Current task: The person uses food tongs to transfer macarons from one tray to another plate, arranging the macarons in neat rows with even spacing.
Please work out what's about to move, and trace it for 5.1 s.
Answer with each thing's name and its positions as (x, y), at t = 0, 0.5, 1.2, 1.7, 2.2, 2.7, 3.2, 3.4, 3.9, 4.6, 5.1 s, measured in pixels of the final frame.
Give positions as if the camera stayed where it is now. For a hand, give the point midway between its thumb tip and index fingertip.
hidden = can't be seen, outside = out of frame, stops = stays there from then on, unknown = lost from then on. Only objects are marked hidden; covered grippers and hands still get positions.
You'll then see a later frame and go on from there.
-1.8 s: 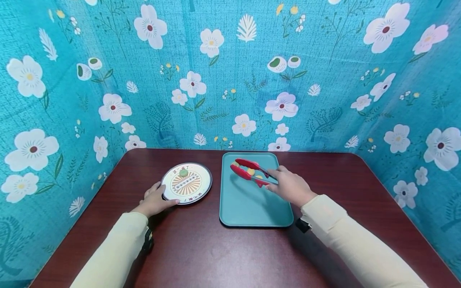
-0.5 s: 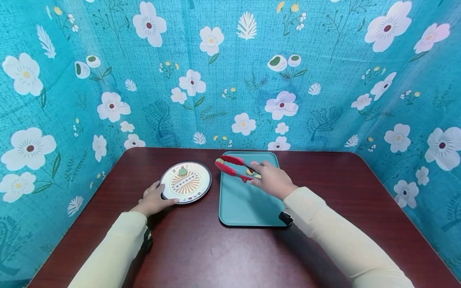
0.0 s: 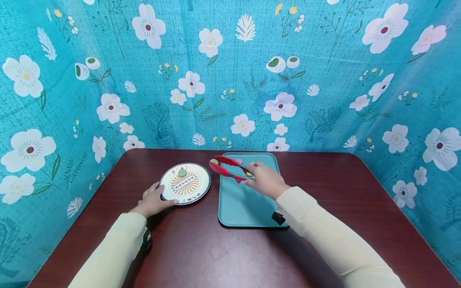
red-tipped metal tongs: (234, 170) (228, 170) (222, 171) (218, 172) (215, 175) (212, 175) (212, 176) stops
green macaron: (214, 162) (208, 162) (202, 163) (199, 166) (196, 169) (195, 170) stops
right hand: (248, 176) (241, 175) (234, 176) (229, 178) (226, 179) (224, 181) (223, 182) stops

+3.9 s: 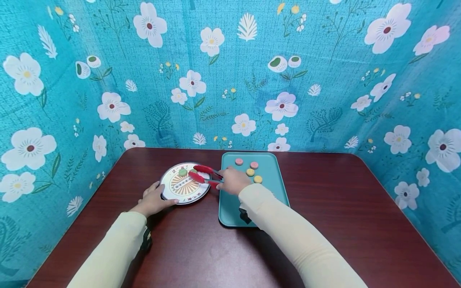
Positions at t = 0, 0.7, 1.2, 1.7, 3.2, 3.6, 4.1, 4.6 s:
red-tipped metal tongs: (210, 177) (210, 177) (210, 177) (210, 176) (219, 175) (223, 174) (234, 173) (244, 172)
right hand: (221, 181) (220, 180) (220, 181) (221, 181) (233, 179) (237, 178) (250, 179) (261, 180)

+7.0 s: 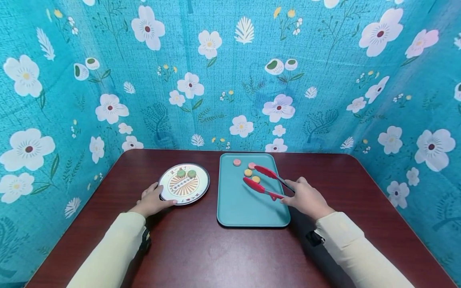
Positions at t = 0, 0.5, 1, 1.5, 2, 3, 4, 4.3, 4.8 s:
red-tipped metal tongs: (271, 184) (274, 186) (277, 188) (278, 190) (278, 190) (278, 190) (276, 187) (275, 185) (270, 181)
yellow macaron: (256, 179) (256, 179) (256, 179) (256, 179) (256, 180) (257, 179) (254, 174) (253, 172) (248, 168)

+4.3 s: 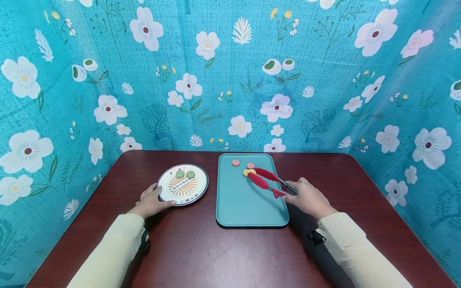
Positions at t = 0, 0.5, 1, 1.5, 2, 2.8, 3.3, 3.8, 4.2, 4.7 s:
red-tipped metal tongs: (273, 184) (269, 180) (263, 178) (255, 176) (249, 174) (237, 175) (231, 178) (225, 180) (220, 182) (213, 183)
yellow macaron: (251, 171) (246, 168) (240, 166) (233, 165) (227, 164) (215, 164) (208, 169) (202, 172) (198, 174) (191, 177)
right hand: (289, 191) (285, 188) (279, 184) (271, 182) (264, 181) (252, 180) (245, 183) (238, 186) (234, 187) (227, 188)

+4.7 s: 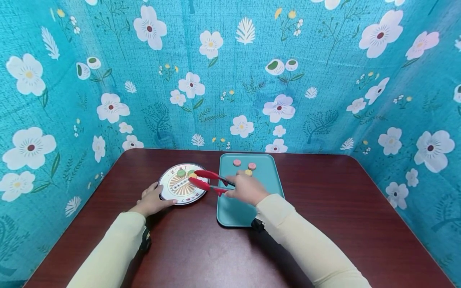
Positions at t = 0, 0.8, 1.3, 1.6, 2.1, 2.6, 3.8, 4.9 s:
red-tipped metal tongs: (215, 183) (207, 184) (204, 185) (201, 186) stops
yellow macaron: (193, 176) (186, 179) (183, 180) (181, 181) stops
right hand: (228, 188) (221, 190) (217, 191) (214, 191) (212, 191) stops

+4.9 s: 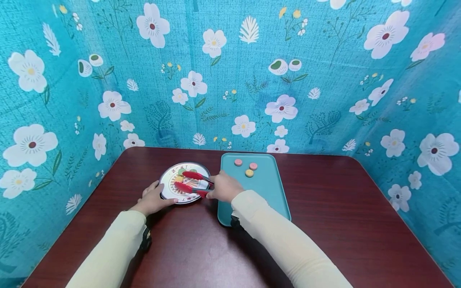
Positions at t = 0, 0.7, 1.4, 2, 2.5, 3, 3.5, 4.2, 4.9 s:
red-tipped metal tongs: (199, 184) (204, 184) (211, 183) (225, 184) (237, 181) (248, 179) (254, 179) (262, 181) (267, 183)
right hand: (211, 188) (217, 188) (225, 188) (240, 190) (252, 189) (263, 187) (269, 186) (278, 187) (283, 190)

